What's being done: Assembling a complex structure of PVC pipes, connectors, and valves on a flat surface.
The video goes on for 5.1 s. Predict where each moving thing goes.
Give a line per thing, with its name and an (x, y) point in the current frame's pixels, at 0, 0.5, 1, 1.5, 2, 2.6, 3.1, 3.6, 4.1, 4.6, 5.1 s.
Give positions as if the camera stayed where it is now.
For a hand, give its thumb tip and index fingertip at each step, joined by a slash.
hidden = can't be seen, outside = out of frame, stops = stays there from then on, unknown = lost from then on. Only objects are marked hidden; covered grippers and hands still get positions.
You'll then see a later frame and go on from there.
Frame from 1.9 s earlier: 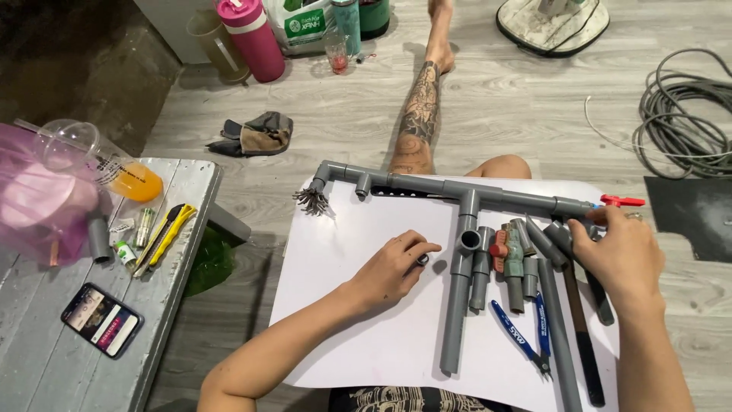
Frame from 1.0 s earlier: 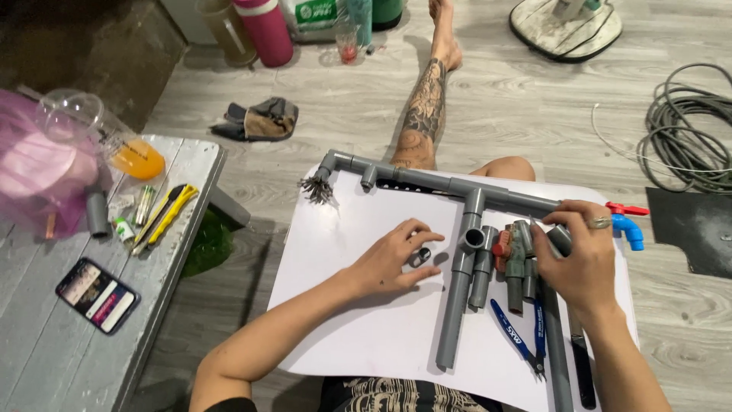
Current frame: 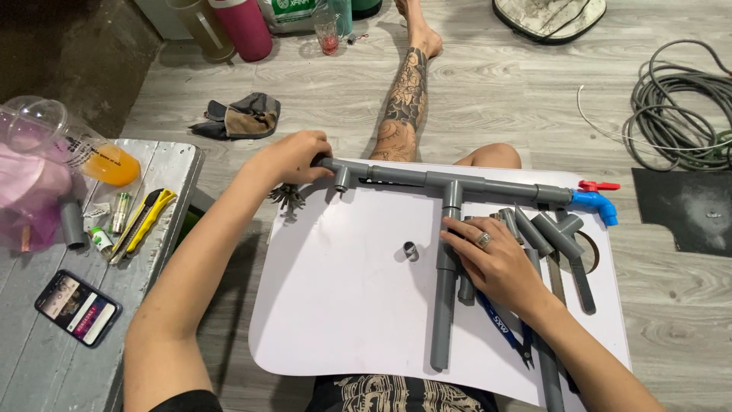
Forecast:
T-shaped gray pipe assembly with blue tap: (453, 189) (440, 191) stops
gray PVC elbow connector: (304, 165) (296, 161) (286, 156) (377, 216) (395, 250) (404, 271) (404, 275) (403, 272) (402, 271) (396, 269) (398, 265)
short gray pipe with metal bristles: (287, 195) (263, 214) (291, 190) (423, 207) (441, 246) (448, 265) (448, 268) (445, 265) (446, 265) (447, 276) (477, 281)
gray tee fitting with brass thread: (344, 172) (331, 186) (329, 188) stops
short straight gray pipe with coupling: (396, 176) (384, 186) stops
left hand: (329, 176)/(326, 161) (316, 185)/(324, 168) (291, 161)/(307, 149) (411, 232)/(383, 204) (432, 263)/(399, 240) (432, 279)/(414, 272) (432, 279)/(421, 273) (433, 279)/(418, 271) (431, 282)/(425, 267) (429, 291)/(415, 272) (425, 293)/(431, 254)
right hand: (459, 246)/(442, 233) (453, 247)/(431, 238) (440, 257)/(427, 237) (464, 249)/(488, 205) (434, 282)/(445, 256) (436, 282)/(434, 271) (441, 284)/(432, 274) (442, 280)/(433, 273) (445, 282)/(434, 278) (444, 291)/(445, 288) (491, 293)/(490, 297)

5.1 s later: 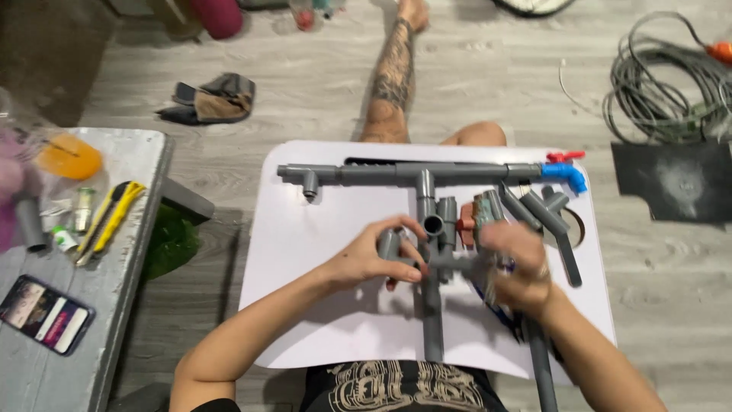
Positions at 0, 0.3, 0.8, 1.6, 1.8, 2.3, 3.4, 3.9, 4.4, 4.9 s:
gray PVC elbow connector: (391, 251) (410, 268) (431, 282) (465, 303) stops
short gray pipe with metal bristles: (475, 267) (542, 173) (529, 202) (519, 202) (517, 201) (512, 197) stops
gray tee fitting with brass thread: (310, 177) (310, 177) (310, 177) (310, 177) (310, 171) (309, 172) (439, 257) (497, 244) (478, 226) (458, 245)
left hand: (419, 278)/(424, 238) (425, 288)/(406, 238) (459, 327)/(493, 305) (397, 229)/(409, 237) (359, 180)/(364, 161) (356, 179)/(355, 158) (439, 316)/(435, 321) (381, 225)/(382, 229) (374, 175)/(389, 163) (399, 186)/(404, 153)
right hand: (485, 276)/(485, 280) (535, 192)/(544, 185) (526, 215)/(530, 213) (511, 208)/(528, 180) (501, 215)/(506, 199) (441, 230)/(434, 228) (454, 267)/(445, 270) (504, 231)/(505, 208) (485, 234)/(474, 215) (458, 257)/(471, 234)

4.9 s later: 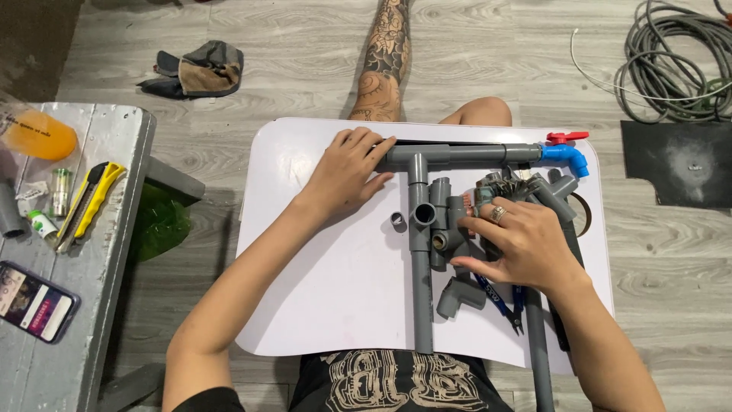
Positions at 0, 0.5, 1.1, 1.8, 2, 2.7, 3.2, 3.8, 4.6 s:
short straight gray pipe with coupling: (366, 158) hidden hidden (375, 176) (418, 218) (472, 219) (468, 232) (465, 234) (461, 240)
left hand: (390, 173)/(395, 138) (393, 168)/(390, 140) (384, 167)/(381, 137) (408, 206)/(414, 198) (433, 248)/(444, 249) (427, 244)/(439, 244) (440, 236)/(457, 204) (443, 236)/(458, 210) (442, 244)/(454, 215)
right hand: (451, 250)/(465, 225) (459, 234)/(471, 216) (455, 228)/(463, 219) (458, 226)/(462, 219) (462, 223)/(466, 197) (482, 222)/(498, 206) (478, 246)/(450, 236) (471, 250)/(452, 242) (470, 265)/(447, 244)

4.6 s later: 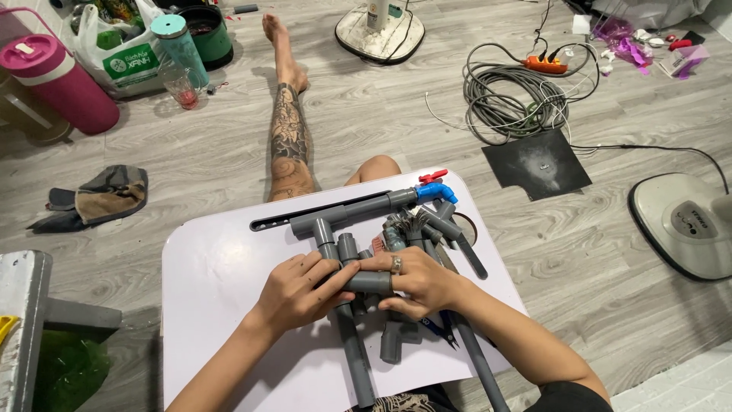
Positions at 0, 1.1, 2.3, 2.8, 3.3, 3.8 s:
left hand: (357, 290)/(359, 262) (354, 294)/(359, 268) (353, 301)/(347, 280) (348, 291)/(349, 267) (354, 299)/(349, 278) (350, 298)/(388, 293)
right hand: (384, 301)/(363, 289) (375, 302)/(375, 298) (369, 303)/(373, 297) (370, 300)/(371, 289) (370, 300)/(368, 291) (381, 304)/(378, 304)

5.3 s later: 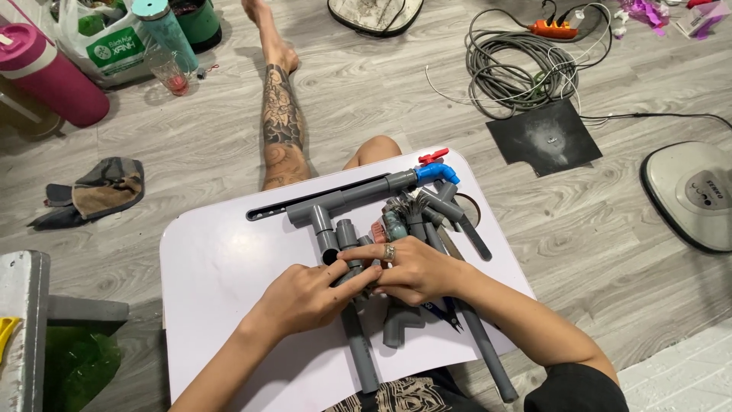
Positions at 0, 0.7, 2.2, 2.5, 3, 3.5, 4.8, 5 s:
short straight gray pipe with coupling: (360, 276) (360, 279) (364, 277) (361, 279) (364, 283) (364, 285) (364, 288) (365, 292)
left hand: (350, 285)/(377, 268) (353, 288)/(376, 270) (369, 290)/(373, 270) (370, 292)/(365, 272) (371, 300)/(364, 277) (373, 294)/(363, 273) (372, 302)/(364, 284) (372, 303)/(363, 280)
right hand: (375, 285)/(376, 287) (374, 288)/(372, 294) (362, 287)/(357, 280) (366, 288)/(364, 283) (367, 289)/(379, 289) (361, 295)/(378, 290) (363, 298)/(371, 294) (364, 294)/(370, 291)

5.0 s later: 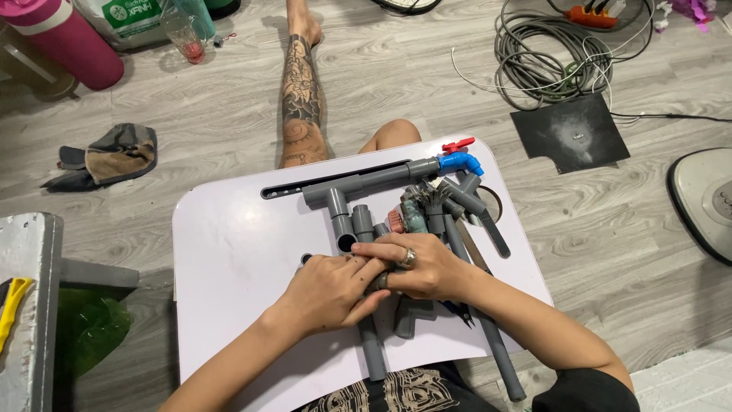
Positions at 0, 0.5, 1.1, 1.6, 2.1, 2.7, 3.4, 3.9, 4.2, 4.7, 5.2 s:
short straight gray pipe with coupling: (377, 279) (377, 280) (378, 278) (378, 278) (378, 280) (395, 258) (416, 232) (419, 265) (415, 270) (416, 287) (407, 271)
small metal ring fitting: (307, 260) (307, 260) (307, 260) (307, 260) (307, 260) (307, 260) (307, 260) (307, 260) (307, 260) (307, 262) (362, 206)
left hand: (383, 291)/(375, 266) (385, 296)/(381, 267) (383, 292)/(379, 270) (387, 287)/(385, 262) (382, 294)/(380, 273) (387, 297)/(389, 263) (349, 251)/(346, 213) (326, 204)/(331, 185) (317, 204)/(330, 182) (309, 271)/(310, 257) (360, 213)/(362, 200)
right hand: (377, 282)/(383, 280) (381, 285)/(387, 281) (380, 286)/(390, 280) (378, 284)/(387, 279) (376, 289)/(380, 284) (379, 294)/(387, 287) (443, 227)/(455, 227) (401, 240)/(416, 222) (395, 243)/(400, 234) (387, 251)/(394, 259) (416, 214)/(418, 220)

